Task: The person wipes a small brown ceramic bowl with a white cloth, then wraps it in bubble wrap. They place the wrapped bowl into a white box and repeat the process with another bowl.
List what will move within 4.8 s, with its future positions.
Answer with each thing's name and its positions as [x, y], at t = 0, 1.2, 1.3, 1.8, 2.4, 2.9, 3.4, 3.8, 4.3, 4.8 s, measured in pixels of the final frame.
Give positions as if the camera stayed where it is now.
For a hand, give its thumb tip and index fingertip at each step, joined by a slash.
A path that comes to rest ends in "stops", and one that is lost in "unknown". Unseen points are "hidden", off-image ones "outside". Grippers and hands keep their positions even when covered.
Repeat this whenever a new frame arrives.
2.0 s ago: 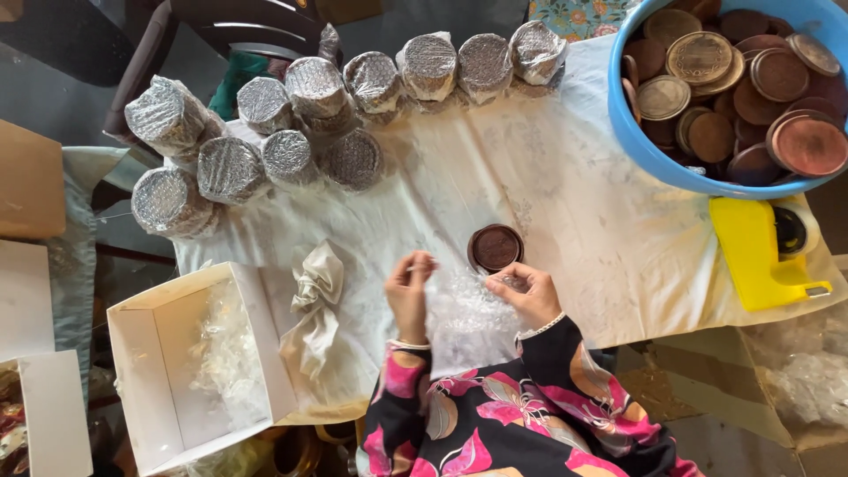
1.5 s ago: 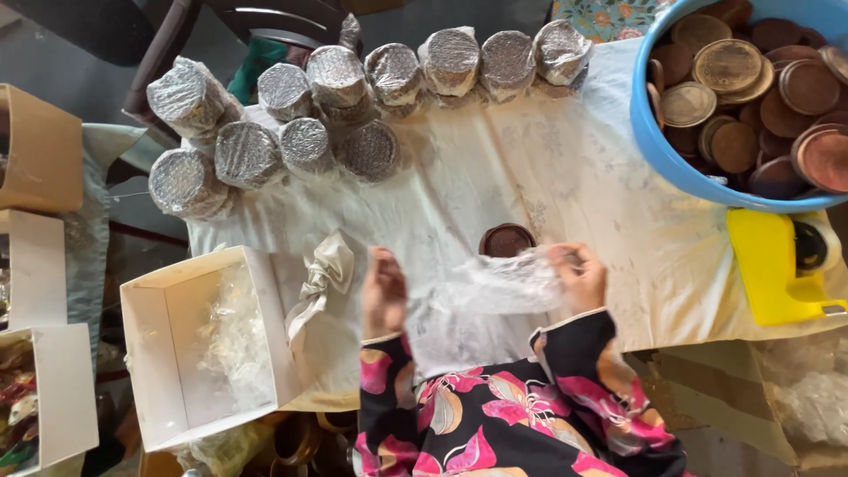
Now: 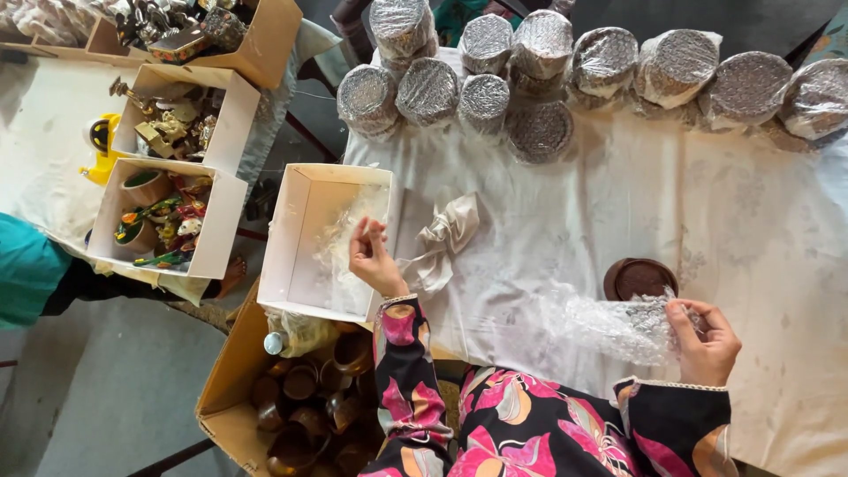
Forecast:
clear bubble wrap sheet: [612, 329] [668, 365] [687, 375] [699, 384] [703, 380] [688, 379] [672, 379] [676, 367] [658, 349] [653, 347]
left hand: [373, 224]/[366, 220] [378, 258]/[363, 235] [379, 258]/[369, 251] [373, 258]/[367, 261] [373, 243]/[363, 257] [390, 252]/[384, 256] [380, 251]/[373, 241] [378, 258]/[351, 241] [606, 333]/[612, 320] [585, 310]/[593, 306]
right hand: [674, 305]/[678, 302] [762, 352]/[757, 350] [791, 363]/[787, 359] [820, 380]/[819, 378] [808, 373]/[808, 371] [792, 370]/[790, 367] [780, 370]/[778, 369] [772, 368]/[773, 366] [735, 344]/[730, 344] [754, 348]/[752, 348]

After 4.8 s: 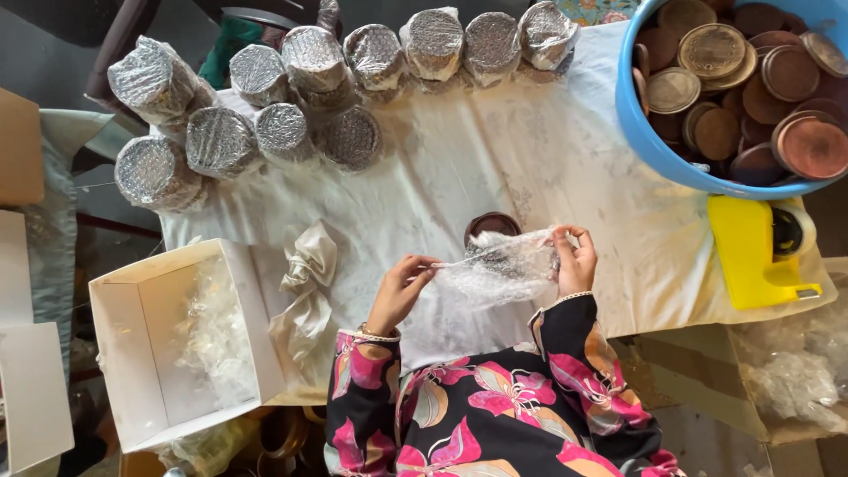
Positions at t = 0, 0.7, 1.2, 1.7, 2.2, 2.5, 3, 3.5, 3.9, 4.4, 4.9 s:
clear bubble wrap sheet: [497, 270] [479, 249] [457, 243] [449, 259] [450, 300] [461, 305] [459, 305] [334, 248] [396, 259] [431, 236] [450, 234]
small round brown bowl: [493, 236] [493, 236] [493, 236] [493, 236] [493, 236] [493, 236] [493, 236] [496, 240] [493, 241] [561, 227] [566, 232]
left hand: [431, 271]/[437, 264] [438, 257]/[442, 243] [404, 248]/[401, 233] [410, 255]/[384, 231] [397, 280]/[377, 244] [468, 292]/[453, 239] [444, 260]/[446, 257] [365, 227]/[368, 228] [459, 254]/[452, 251] [499, 270]/[489, 271] [498, 279]/[489, 246]
right hand: [559, 229]/[560, 230] [469, 296]/[460, 265] [496, 269]/[494, 266] [486, 288]/[486, 281] [502, 245]/[505, 238] [487, 251]/[484, 243] [485, 257]/[483, 251] [499, 246]/[504, 227] [479, 270]/[499, 216] [538, 245]/[569, 213] [482, 259]/[473, 240]

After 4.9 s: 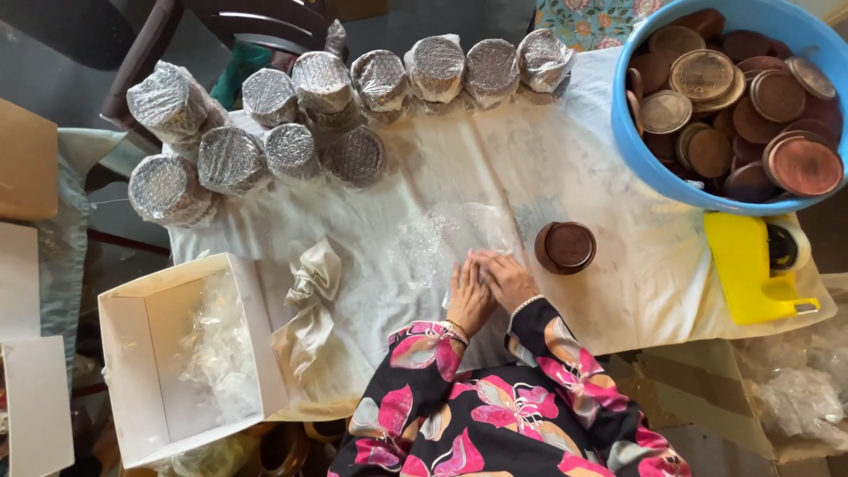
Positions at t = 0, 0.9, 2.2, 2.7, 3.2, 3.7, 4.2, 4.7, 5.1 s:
clear bubble wrap sheet: [450, 249] [468, 247] [477, 248] [477, 248] [477, 248] [480, 250] [480, 254] stops
small round brown bowl: [564, 248] [560, 245] [458, 240] [479, 262] stops
left hand: [498, 294]/[489, 260] [500, 306]/[491, 255] [464, 247]/[439, 236] [480, 259]/[456, 250] [477, 255]/[449, 235] [508, 287]/[505, 241] [519, 302]/[526, 275] stops
right hand: [482, 274]/[473, 255] [539, 263]/[570, 225] [480, 302]/[483, 281] [489, 310]/[494, 303] [494, 307]/[499, 299] [524, 251]/[530, 244] [532, 251]/[533, 248] [544, 234]/[549, 235] [586, 220]/[586, 224]

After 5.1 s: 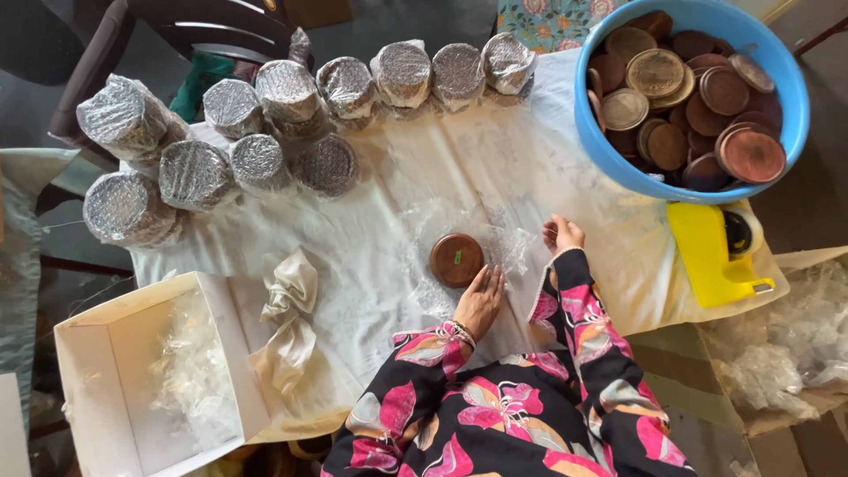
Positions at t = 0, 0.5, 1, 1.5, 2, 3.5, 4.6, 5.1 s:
right hand: [553, 215]/[553, 219] [537, 216]/[550, 208] [511, 238]/[527, 217] [538, 221]/[538, 222] [552, 217]/[551, 220] [591, 200]/[587, 200] [618, 185]/[632, 166] [518, 239]/[541, 212]

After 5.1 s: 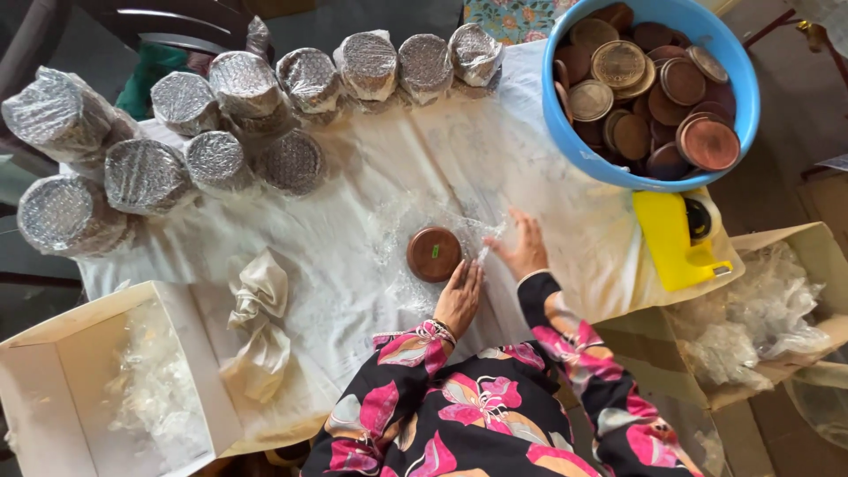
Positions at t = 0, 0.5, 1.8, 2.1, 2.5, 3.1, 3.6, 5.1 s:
clear bubble wrap sheet: [435, 252] [436, 248] [424, 241] stops
left hand: [472, 294]/[479, 266] [462, 272]/[465, 249] [427, 250]/[409, 236] [422, 254]/[406, 236] [440, 305]/[427, 276] [431, 259]/[424, 258] [428, 249]/[415, 238] [432, 243]/[414, 237]
right hand: [488, 234]/[510, 205] [494, 242]/[507, 214] [458, 255]/[453, 234] [428, 286]/[427, 243] [435, 286]/[426, 240] [452, 268]/[429, 238] [434, 251]/[430, 233] [455, 268]/[451, 253]

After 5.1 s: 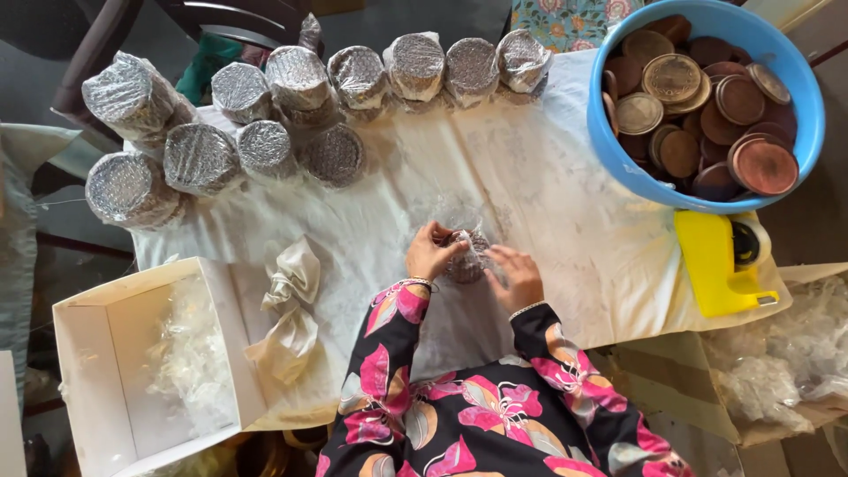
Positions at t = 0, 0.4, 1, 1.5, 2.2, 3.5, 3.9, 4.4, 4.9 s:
left hand: [466, 243]/[448, 235] [465, 242]/[448, 235] [466, 242]/[448, 237] [465, 242]/[446, 236] [463, 241]/[443, 236] [441, 210]/[418, 189] [456, 232]/[456, 222] [458, 249]/[460, 240] [451, 271]/[457, 253]
right hand: [486, 269]/[484, 254] [495, 268]/[498, 262] [489, 262]/[496, 258] [483, 260]/[485, 256] [493, 254]/[500, 252] [441, 292]/[463, 239] [442, 296]/[462, 241] [443, 296]/[477, 239] [446, 286]/[462, 244]

